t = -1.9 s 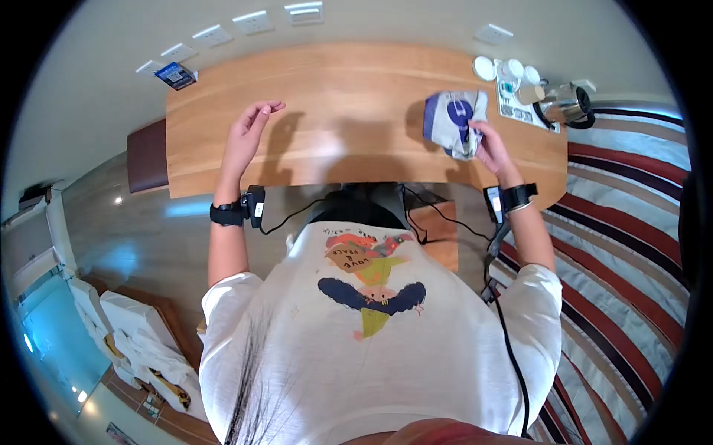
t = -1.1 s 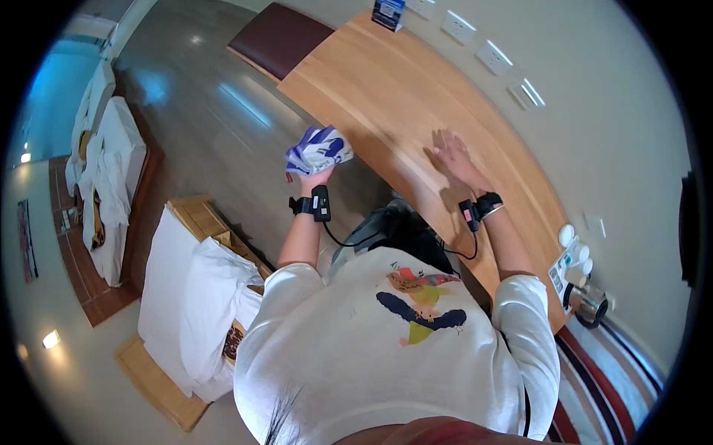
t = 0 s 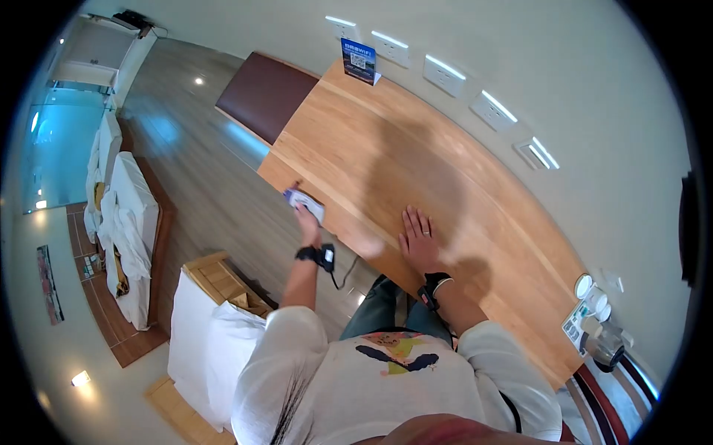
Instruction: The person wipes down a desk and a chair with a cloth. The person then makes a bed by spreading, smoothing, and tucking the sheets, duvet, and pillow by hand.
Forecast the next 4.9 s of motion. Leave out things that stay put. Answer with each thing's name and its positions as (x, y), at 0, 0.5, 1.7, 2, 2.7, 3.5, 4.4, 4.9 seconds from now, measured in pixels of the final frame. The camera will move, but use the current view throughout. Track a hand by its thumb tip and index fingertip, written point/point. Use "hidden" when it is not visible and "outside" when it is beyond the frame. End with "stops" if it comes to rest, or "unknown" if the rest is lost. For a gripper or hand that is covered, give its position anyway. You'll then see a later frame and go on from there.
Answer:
purple and white cloth: (305, 205) (375, 256) (638, 352) (624, 328) (525, 168) (506, 146) (516, 161) (534, 152)
left hand: (297, 199)/(302, 196) (379, 257)/(379, 255) (631, 347)/(646, 310) (625, 332)/(637, 290) (524, 163)/(529, 163) (513, 142)/(517, 144) (525, 165)/(528, 162) (537, 155)/(542, 159)
right hand: (404, 233)/(408, 211) (418, 239)/(419, 219) (640, 359)/(645, 351) (610, 342)/(619, 334) (551, 374)/(549, 367) (519, 379)/(515, 374) (505, 376)/(499, 375) (488, 382)/(483, 381)

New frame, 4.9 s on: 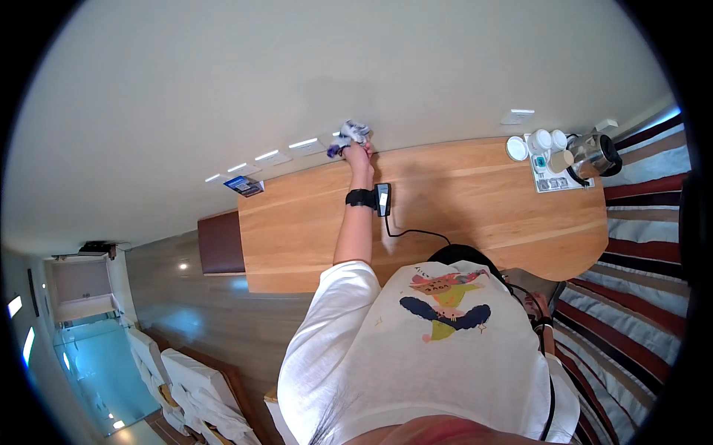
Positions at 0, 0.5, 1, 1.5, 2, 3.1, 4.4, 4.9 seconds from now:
purple and white cloth: (350, 137) (347, 161) (343, 152) (385, 140) (515, 226) (511, 231) (398, 234) (397, 237)
left hand: (354, 136)/(359, 133) (346, 160)/(346, 158) (346, 143)/(349, 139) (395, 134)/(396, 130) (516, 233)/(518, 220) (357, 249)/(357, 251) (332, 381)/(333, 376) (343, 396)/(342, 390)
right hand: (529, 290)/(526, 293) (524, 287)/(521, 291) (521, 286)/(517, 290) (539, 283)/(535, 286) (538, 247)/(540, 225) (499, 233)/(518, 222) (403, 260)/(390, 227) (402, 256)/(389, 231)

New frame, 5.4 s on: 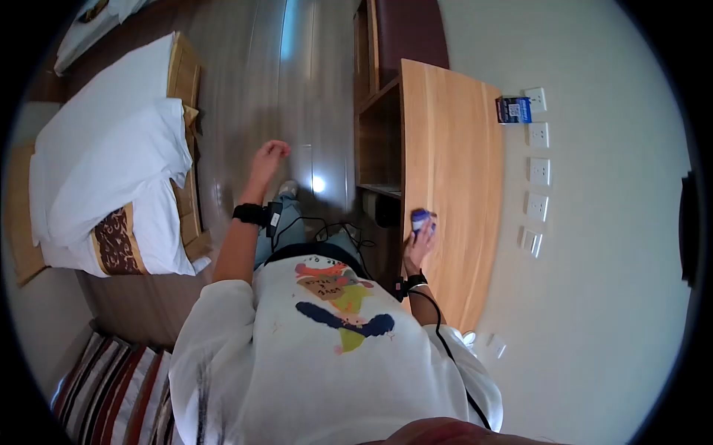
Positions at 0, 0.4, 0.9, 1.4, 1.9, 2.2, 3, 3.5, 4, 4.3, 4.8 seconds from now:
purple and white cloth: (422, 224) (409, 166) (354, 102) (383, 79) (388, 83) (380, 92) (391, 83) (359, 69) (408, 78) (482, 222) (176, 412)
left hand: (278, 141)/(286, 141) (325, 170)/(327, 165) (348, 109)/(340, 98) (385, 87)/(381, 78) (381, 91)/(382, 77) (374, 98)/(375, 89) (389, 92)/(393, 85) (358, 70)/(357, 67) (405, 68)/(407, 68) (467, 184)/(478, 179) (417, 239)/(415, 242)
right hand: (415, 230)/(429, 218) (412, 177)/(412, 158) (393, 71)/(392, 63) (411, 57)/(412, 59) (414, 56)/(413, 62) (413, 56)/(413, 64) (415, 59)/(417, 63) (415, 57)/(418, 63) (440, 92)/(425, 80) (487, 234)/(488, 221) (175, 417)/(178, 415)

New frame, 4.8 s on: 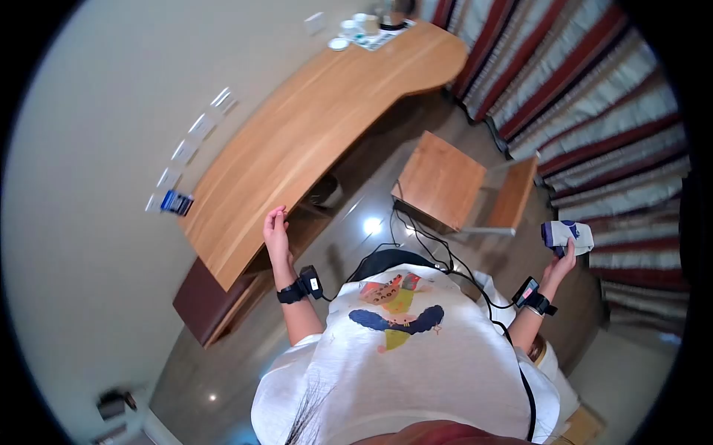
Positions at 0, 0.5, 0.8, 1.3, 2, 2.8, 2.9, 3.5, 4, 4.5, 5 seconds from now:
purple and white cloth: (567, 237) (590, 276) (579, 269) (562, 248) (548, 249) (584, 242) (592, 230) (593, 147) (571, 89) (522, 54) (478, 38)
left hand: (279, 209)/(283, 205) (426, 181)/(431, 180) (454, 191)/(458, 190) (423, 198)/(427, 197) (379, 222)/(383, 219) (498, 176)/(500, 177) (512, 173)/(513, 174) (520, 124)/(521, 123) (509, 63)/(510, 64) (479, 66)/(477, 67) (437, 54)/(431, 55)
right hand: (571, 236)/(570, 232) (591, 276)/(591, 273) (584, 267)/(581, 265) (567, 245)/(564, 244) (553, 246)/(551, 246) (588, 241)/(585, 239) (596, 228)/(593, 227) (595, 146)/(592, 144) (574, 87)/(569, 81) (523, 51)/(516, 49) (479, 35)/(475, 33)

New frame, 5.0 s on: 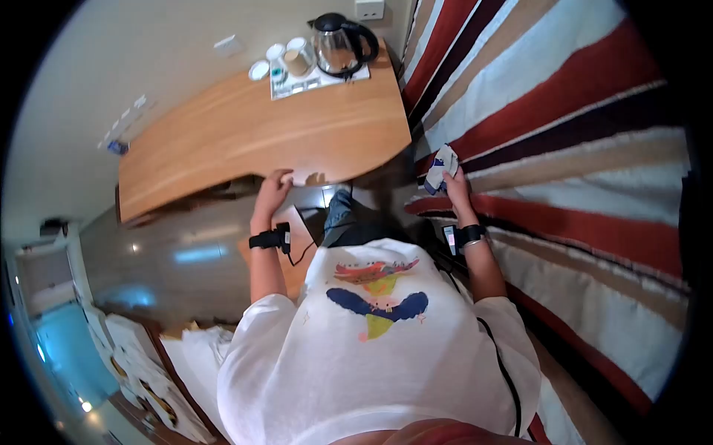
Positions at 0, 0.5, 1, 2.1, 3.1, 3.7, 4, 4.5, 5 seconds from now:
purple and white cloth: (441, 169) (410, 101) (392, 45) (419, 134) (394, 147) (399, 164) (394, 161) (396, 149) (419, 159)
left hand: (292, 177)/(291, 170) (296, 152)/(302, 122) (295, 138)/(302, 122) (292, 160)/(301, 131) (287, 157)/(299, 129) (270, 159)/(274, 128) (302, 159)/(294, 128) (298, 157)/(303, 131) (297, 156)/(300, 129)
right hand: (444, 168)/(447, 159) (409, 104)/(414, 101) (391, 49)/(391, 45) (414, 140)/(418, 138) (385, 149)/(394, 146) (395, 164)/(393, 161) (391, 161)/(388, 160) (399, 154)/(396, 153) (425, 164)/(424, 158)

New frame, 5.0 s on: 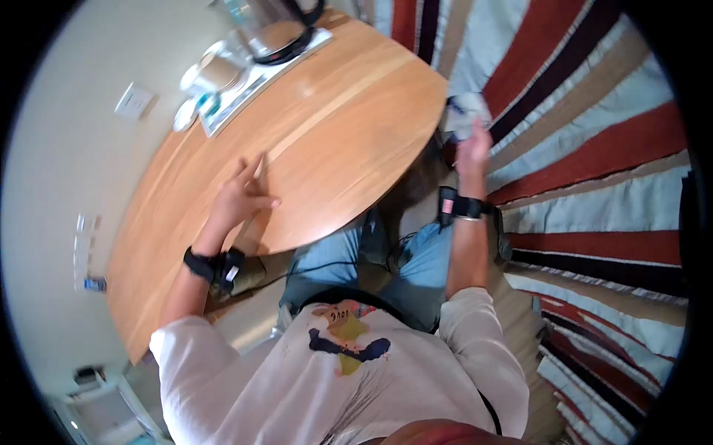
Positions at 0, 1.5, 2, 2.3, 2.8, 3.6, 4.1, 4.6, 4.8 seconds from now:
purple and white cloth: (466, 116) (227, 231) (227, 226) (163, 284) (170, 279) (263, 190) (154, 72) outside outside
left hand: (275, 200)/(260, 155) (223, 266)/(198, 238) (243, 237)/(228, 212) (163, 278)/(150, 270) (178, 276)/(165, 262) (272, 218)/(273, 176) (181, 95)/(132, 70) unknown
right hand: (478, 117)/(470, 111) (255, 246)/(238, 215) (428, 201)/(428, 172) (440, 198)/(431, 175) (420, 191)/(411, 171) (452, 54)/(432, 61) outside outside/(172, 408) outside

